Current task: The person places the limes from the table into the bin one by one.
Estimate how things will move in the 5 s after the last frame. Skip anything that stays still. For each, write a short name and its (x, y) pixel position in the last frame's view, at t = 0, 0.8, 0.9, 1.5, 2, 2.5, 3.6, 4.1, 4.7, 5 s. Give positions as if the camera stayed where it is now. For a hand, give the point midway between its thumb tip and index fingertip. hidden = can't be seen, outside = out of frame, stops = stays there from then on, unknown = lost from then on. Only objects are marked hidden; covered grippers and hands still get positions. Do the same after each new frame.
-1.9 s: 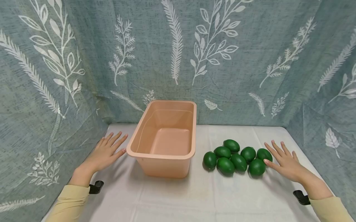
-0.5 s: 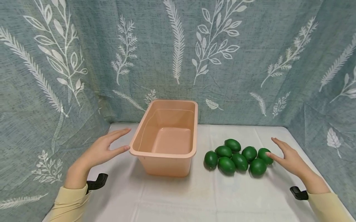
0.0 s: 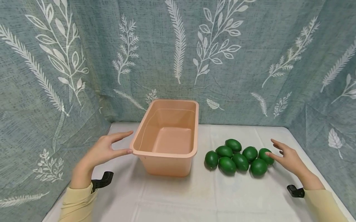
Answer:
green lime: (266, 155) (266, 156) (266, 156) (267, 154) (267, 149) (257, 138) (226, 120) (209, 115) (191, 115) (181, 115)
right hand: (258, 145) (255, 150) (255, 150) (256, 150) (256, 143) (246, 133) (216, 116) (199, 112) (181, 111) (171, 112)

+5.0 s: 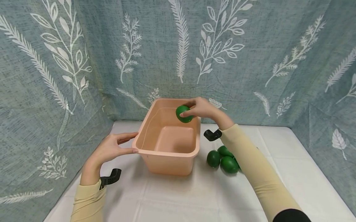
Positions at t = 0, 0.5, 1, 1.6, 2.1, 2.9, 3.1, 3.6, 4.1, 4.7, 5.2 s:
green lime: (184, 114) (170, 148) (170, 148) hidden hidden hidden hidden hidden hidden hidden hidden
green lime: (261, 167) (261, 167) (261, 167) (261, 167) (261, 167) (261, 167) (261, 167) (261, 166) (261, 166) (265, 161) (267, 155)
right hand: (174, 111) (172, 110) (193, 113) (217, 124) (234, 134) (253, 148) (254, 153) (252, 160) (250, 161) (255, 156) (256, 150)

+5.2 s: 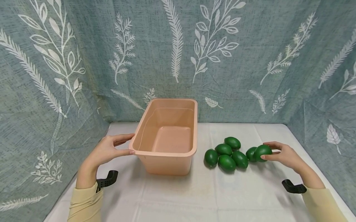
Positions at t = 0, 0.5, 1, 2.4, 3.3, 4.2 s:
green lime: (263, 154) (260, 143) (238, 126) (177, 115) (163, 150) (163, 150)
right hand: (252, 148) (249, 138) (229, 122) (169, 112) (190, 113) (229, 128)

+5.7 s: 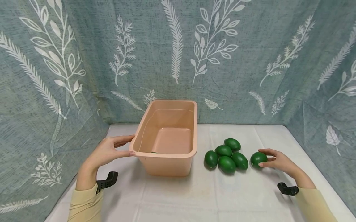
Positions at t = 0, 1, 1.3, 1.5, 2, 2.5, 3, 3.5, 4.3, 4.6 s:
green lime: (259, 160) (257, 158) (253, 150) (249, 145) (241, 133) (227, 125) (212, 117) (194, 114) (184, 138) (184, 138)
right hand: (249, 155) (246, 154) (242, 146) (239, 141) (231, 131) (217, 123) (203, 115) (185, 112) (173, 110) (185, 112)

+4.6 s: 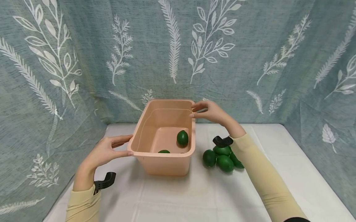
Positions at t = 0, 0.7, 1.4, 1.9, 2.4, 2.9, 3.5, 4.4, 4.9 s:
green lime: (236, 161) (236, 161) (236, 161) (236, 161) (238, 159) (238, 159) (243, 153) (232, 135) (222, 127)
right hand: (183, 111) (209, 122) (227, 137) (231, 148) (228, 156) (229, 156) (233, 150) (223, 133) (213, 125)

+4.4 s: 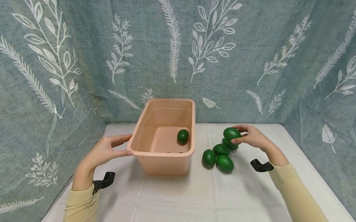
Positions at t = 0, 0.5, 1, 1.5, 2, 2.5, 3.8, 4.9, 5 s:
green lime: (232, 135) (222, 127) (208, 118) (190, 114) (173, 115) (161, 139) stops
right hand: (223, 133) (213, 125) (199, 117) (182, 113) (165, 113) (171, 111) (215, 126) (221, 137) (221, 138)

